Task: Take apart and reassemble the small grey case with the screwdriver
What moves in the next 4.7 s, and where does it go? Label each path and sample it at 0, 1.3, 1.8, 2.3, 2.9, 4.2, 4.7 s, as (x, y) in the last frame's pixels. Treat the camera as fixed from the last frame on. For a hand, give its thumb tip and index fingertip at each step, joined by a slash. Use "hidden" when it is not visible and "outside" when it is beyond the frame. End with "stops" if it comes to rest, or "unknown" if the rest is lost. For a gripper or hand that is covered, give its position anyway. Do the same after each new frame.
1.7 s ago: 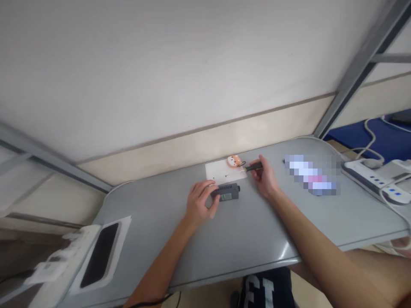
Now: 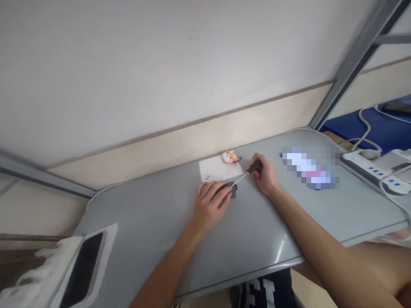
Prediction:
black and yellow screwdriver: (253, 168) (257, 166) (256, 166) (255, 166) (254, 165) (241, 163) (246, 161)
grey case base with circuit board: (227, 192) (226, 193) (227, 193) (227, 193) (228, 192) (232, 198) (234, 198)
grey case cover with red lettering: (226, 189) (226, 190) (226, 190) (227, 189) (228, 187) (234, 205) (236, 205)
left hand: (227, 193)/(233, 190) (227, 192)/(231, 188) (227, 192)/(231, 188) (227, 192)/(231, 187) (227, 193)/(233, 190) (222, 191)/(222, 188) (227, 215)/(229, 193)
right hand: (255, 153)/(254, 164) (258, 152)/(256, 163) (257, 152)/(255, 163) (256, 153)/(254, 163) (258, 152)/(254, 161) (248, 153)/(239, 162) (252, 152)/(245, 159)

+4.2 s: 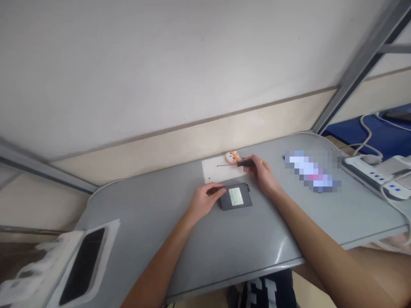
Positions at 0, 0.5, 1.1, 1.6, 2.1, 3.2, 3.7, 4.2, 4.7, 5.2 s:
black and yellow screwdriver: (245, 163) (250, 161) (256, 165) (249, 171) (249, 166) (251, 166) (259, 167) stops
grey case base with circuit board: (236, 197) (237, 197) (231, 186) (231, 186) (231, 186) (221, 188) (224, 188) stops
grey case cover with red lettering: (237, 204) (239, 204) (232, 187) (231, 187) (232, 187) (221, 190) (227, 189) stops
left hand: (226, 190)/(225, 187) (230, 214)/(233, 192) (216, 181)/(221, 189) (220, 192)/(221, 182) (221, 193)/(221, 185) (212, 190)/(215, 186) (224, 191)/(227, 184) (224, 190)/(229, 183) stops
right hand: (252, 154)/(243, 162) (256, 153)/(249, 160) (261, 154)/(256, 162) (252, 163)/(250, 169) (251, 159)/(248, 165) (254, 155)/(250, 163) (261, 156)/(262, 162) stops

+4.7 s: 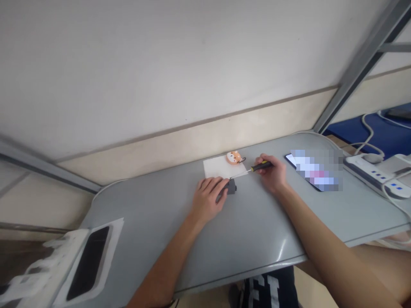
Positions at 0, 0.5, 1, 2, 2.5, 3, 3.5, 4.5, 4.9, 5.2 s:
black and yellow screwdriver: (259, 167) (259, 167) (259, 168) (260, 167) (263, 163) (272, 173) (279, 197) stops
grey case base with circuit board: (227, 187) (227, 187) (227, 187) (227, 187) (220, 186) (233, 191) (233, 191) (234, 194) stops
left hand: (225, 189)/(231, 182) (225, 189)/(230, 179) (224, 190)/(231, 180) (224, 190)/(230, 181) (214, 189)/(216, 181) (222, 184)/(222, 179) (222, 184)/(223, 182) (226, 192)/(231, 187) stops
right hand: (262, 156)/(263, 161) (262, 156)/(262, 162) (261, 156)/(261, 162) (263, 157)/(261, 163) (268, 153)/(266, 158) (287, 160)/(273, 170) (292, 183)/(275, 194) (290, 184)/(277, 196) (293, 184)/(278, 196) (294, 184)/(280, 196)

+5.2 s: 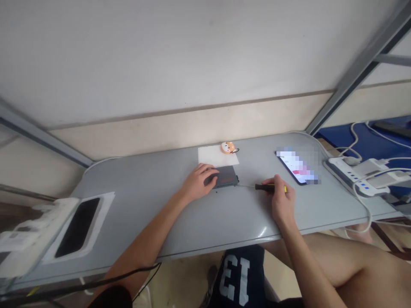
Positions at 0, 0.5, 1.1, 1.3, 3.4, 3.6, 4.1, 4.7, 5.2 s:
black and yellow screwdriver: (263, 187) (245, 194) (249, 191) (243, 193) (263, 177) (257, 179) (253, 186) (253, 192) (258, 187)
grey case base with circuit board: (223, 181) (223, 181) (222, 180) (223, 180) (225, 187) (218, 195) (211, 194) stops
grey case cover with red lettering: (225, 176) (224, 176) (224, 176) (223, 176) (226, 183) (218, 191) (212, 190) (213, 190) (215, 190)
left hand: (215, 177)/(220, 174) (215, 178)/(220, 174) (219, 186)/(222, 183) (210, 180)/(218, 180) (217, 182)/(223, 178) (212, 177)/(219, 177) (211, 173)/(216, 178) (215, 183)/(220, 181) (224, 196)/(228, 190)
right hand: (277, 174)/(263, 185) (250, 186)/(243, 193) (256, 183)/(246, 190) (247, 189)/(240, 193) (270, 178)/(264, 176) (264, 177)/(260, 178) (259, 179)/(254, 184) (258, 180)/(253, 190) (266, 177)/(259, 184)

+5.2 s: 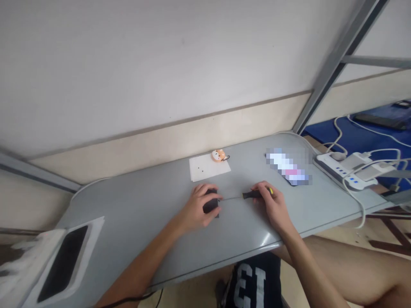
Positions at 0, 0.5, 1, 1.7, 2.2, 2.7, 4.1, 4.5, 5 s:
black and yellow screwdriver: (252, 195) (252, 191) (254, 191) (267, 189) (263, 190) (250, 196) (243, 205) (243, 204) (238, 201)
grey case base with circuit board: (209, 204) (206, 205) (206, 205) (220, 195) (223, 193) (222, 190) (213, 192) stops
grey case cover with red lettering: (211, 202) (206, 201) (206, 201) (220, 191) (223, 190) (222, 187) (231, 184) (228, 182) (228, 182)
left hand: (219, 208)/(223, 202) (203, 176)/(203, 179) (200, 172)/(200, 171) (224, 202)/(217, 191) (217, 206)/(216, 193) (216, 202)/(218, 191) (213, 201)/(212, 180) (210, 202)/(214, 184) (212, 201)/(219, 190)
right hand: (258, 184)/(253, 192) (260, 182)/(253, 188) (261, 181)/(254, 188) (282, 180)/(272, 187) (273, 181)/(266, 189) (250, 198)/(248, 197) (250, 205)/(246, 206) (250, 203)/(246, 205) (243, 201)/(241, 203)

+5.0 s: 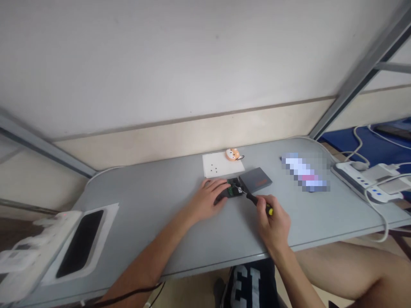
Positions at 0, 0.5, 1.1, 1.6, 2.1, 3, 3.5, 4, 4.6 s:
black and yellow screwdriver: (254, 200) (252, 193) (236, 164) (241, 158) (244, 157) (243, 158) (244, 156) (245, 155) (242, 157)
right hand: (260, 200)/(257, 202) (258, 190)/(257, 195) (236, 157)/(236, 150) (246, 146)/(244, 148) (250, 143)/(247, 150) (250, 142)/(245, 151) (252, 140)/(245, 150) (250, 141)/(243, 149) (247, 144)/(244, 152)

